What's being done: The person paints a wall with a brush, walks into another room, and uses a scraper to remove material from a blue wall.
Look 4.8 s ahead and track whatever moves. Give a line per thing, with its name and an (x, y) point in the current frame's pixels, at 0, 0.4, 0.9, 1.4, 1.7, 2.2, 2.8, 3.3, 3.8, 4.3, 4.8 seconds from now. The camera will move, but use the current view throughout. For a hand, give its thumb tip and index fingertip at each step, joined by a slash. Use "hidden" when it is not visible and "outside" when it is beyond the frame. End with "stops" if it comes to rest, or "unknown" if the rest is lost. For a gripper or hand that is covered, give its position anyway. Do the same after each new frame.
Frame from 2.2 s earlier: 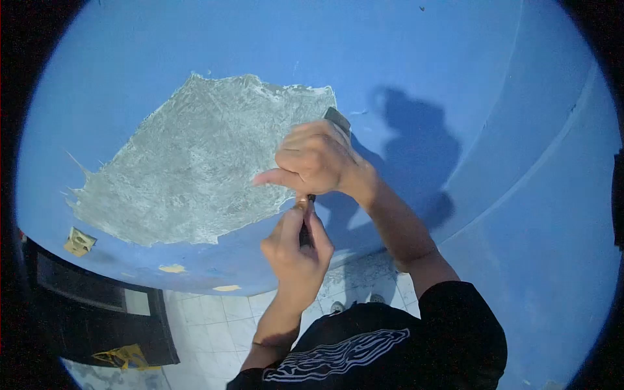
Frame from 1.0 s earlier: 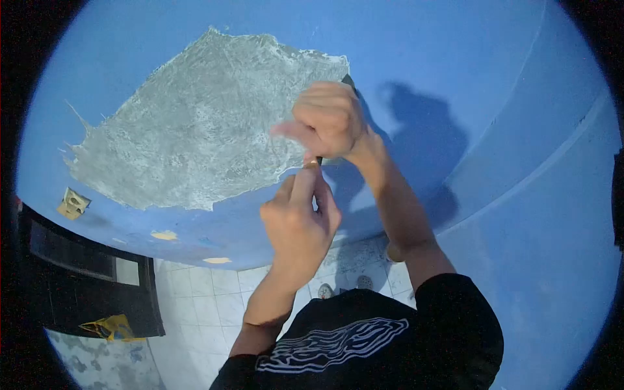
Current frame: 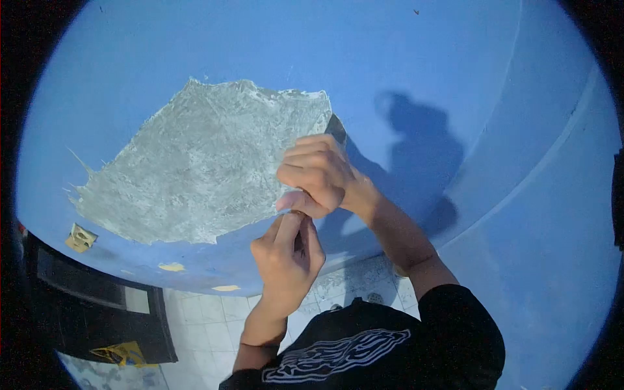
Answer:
metal scraper with black handle: (315, 180) (327, 192) (311, 194) (320, 200) (325, 199) (323, 199) (321, 217) (329, 192) (318, 214) (323, 199) (320, 207)
left hand: (304, 220)/(304, 223) (316, 231)/(316, 225) (305, 220)/(307, 213) (313, 229)/(316, 223) (314, 239)/(317, 223) (307, 236)/(310, 225) (312, 246)/(314, 235) (317, 225)/(316, 217) (314, 247)/(314, 225) (316, 237)/(317, 230) (311, 235)/(311, 229)
right hand: (272, 218)/(306, 183) (288, 215)/(323, 185) (287, 205)/(309, 186) (289, 209)/(310, 191) (295, 204)/(314, 190) (298, 203)/(311, 197) (297, 216)/(310, 208) (304, 189)/(320, 185) (298, 213)/(317, 199) (296, 201)/(318, 191) (301, 244)/(313, 210)

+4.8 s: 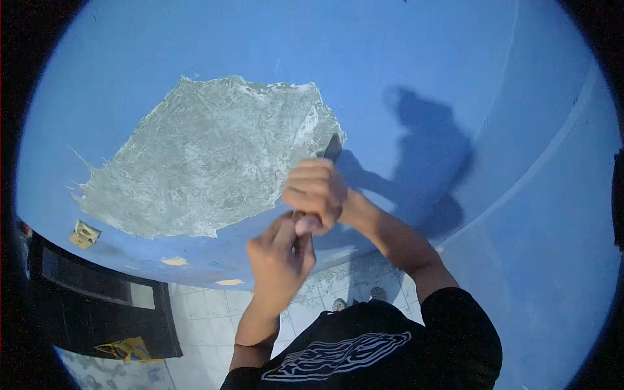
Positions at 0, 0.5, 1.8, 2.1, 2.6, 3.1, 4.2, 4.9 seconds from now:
metal scraper with black handle: (311, 198) (312, 206) (325, 178) (306, 203) (330, 185) (301, 192) (291, 180) (279, 184)
left hand: (303, 226)/(302, 219) (303, 250)/(303, 228) (313, 212)/(313, 195) (303, 234)/(301, 215) (318, 225)/(318, 206) (300, 221)/(297, 202) (282, 224)/(279, 198) (278, 219)/(274, 203)
right hand: (291, 234)/(305, 201) (301, 261)/(308, 211) (302, 215)/(319, 175) (302, 211)/(309, 195) (321, 199)/(328, 184) (290, 222)/(306, 185) (276, 228)/(292, 175) (277, 217)/(289, 164)

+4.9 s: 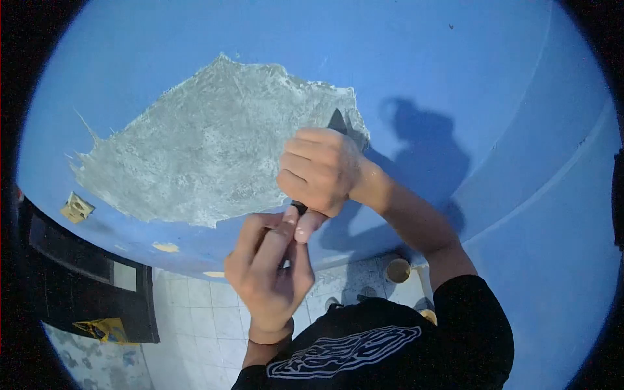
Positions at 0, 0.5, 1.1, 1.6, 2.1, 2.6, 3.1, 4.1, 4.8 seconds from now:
metal scraper with black handle: (310, 185) (343, 163) (319, 190) (316, 181) (312, 185) (338, 176) (328, 195) (336, 196) (335, 204)
left hand: (305, 221)/(305, 205) (324, 196)/(327, 186) (310, 228)/(311, 219) (305, 215)/(304, 209) (301, 221)/(298, 218) (322, 208)/(318, 210) (315, 224)/(308, 230) (325, 222)/(318, 227) (324, 231)/(317, 240)
right hand: (305, 219)/(319, 165) (321, 201)/(340, 158) (308, 221)/(326, 173) (338, 263)/(342, 245) (440, 233)/(396, 250) (473, 214)/(429, 186) (486, 219)/(452, 182) (477, 213)/(441, 180) (471, 223)/(436, 189)

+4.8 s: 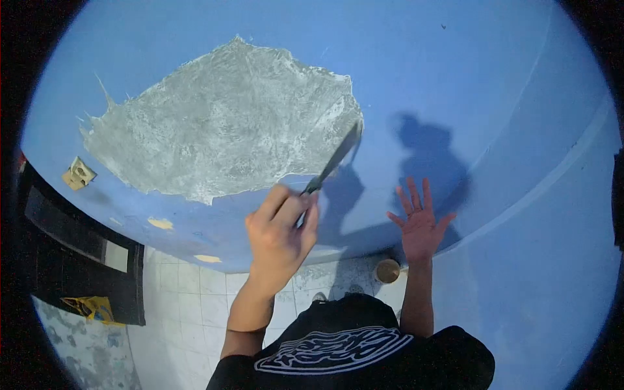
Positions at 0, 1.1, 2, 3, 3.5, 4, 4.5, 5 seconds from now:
metal scraper with black handle: (325, 175) (317, 170) (340, 164) (335, 179) (316, 163) (324, 164) (336, 164) (334, 176)
left hand: (312, 199)/(305, 206) (310, 190)/(301, 196) (321, 191)/(318, 186) (324, 206)/(323, 195) (301, 186)/(307, 160) (314, 185)/(319, 158) (327, 181)/(335, 153) (333, 151)/(329, 167)
right hand: (458, 214)/(425, 181) (469, 221)/(445, 191) (448, 217)/(420, 191) (372, 196)/(363, 190) (344, 129)/(336, 131) (348, 126)/(339, 129) (361, 121)/(346, 127) (349, 178)/(335, 181)

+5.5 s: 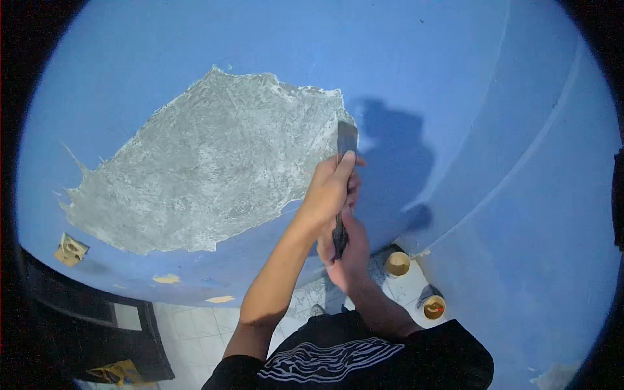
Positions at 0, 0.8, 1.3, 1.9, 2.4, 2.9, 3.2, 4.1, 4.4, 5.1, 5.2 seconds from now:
metal scraper with black handle: (344, 190) (337, 201) (354, 196) (349, 198) (343, 205) (338, 211) (338, 195) (343, 200) (333, 203) (322, 187) (327, 185)
left hand: (355, 153)/(359, 168) (339, 143)/(346, 177) (345, 145)/(355, 180) (348, 139)/(358, 175) (349, 182)/(367, 200) (341, 185)/(343, 195) (344, 161)/(339, 172) (353, 174)/(350, 176) (347, 181)/(341, 189) (310, 205)/(315, 201) (308, 201)/(316, 199)
right hand: (352, 207)/(335, 226) (343, 210)/(327, 229) (360, 213)/(344, 232) (351, 211)/(341, 230) (351, 216)/(336, 232) (334, 226)/(324, 228) (339, 213)/(326, 215) (345, 204)/(330, 199) (334, 211)/(320, 207) (328, 186)/(310, 192) (331, 179)/(311, 185)

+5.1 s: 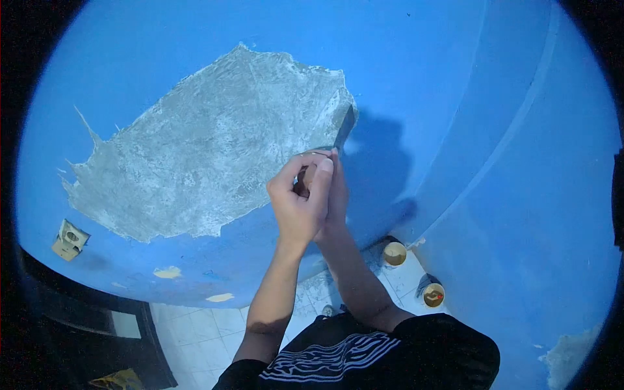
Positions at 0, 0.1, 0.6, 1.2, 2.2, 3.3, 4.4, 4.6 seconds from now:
metal scraper with black handle: (331, 151) (336, 147) (363, 141) (346, 134) (335, 125) (319, 150) (329, 144) (335, 132)
left hand: (323, 163)/(326, 161) (322, 157)/(328, 157) (344, 164)/(335, 197) (310, 149)/(314, 178) (319, 145)/(312, 177) (345, 187)/(319, 212) (334, 190)/(329, 205) (353, 187)/(327, 212)
right hand: (334, 155)/(319, 158) (337, 147)/(320, 151) (355, 134)/(364, 120) (321, 144)/(335, 139) (315, 136)/(331, 134) (323, 148)/(330, 146) (329, 148)/(330, 145) (329, 144)/(334, 141)

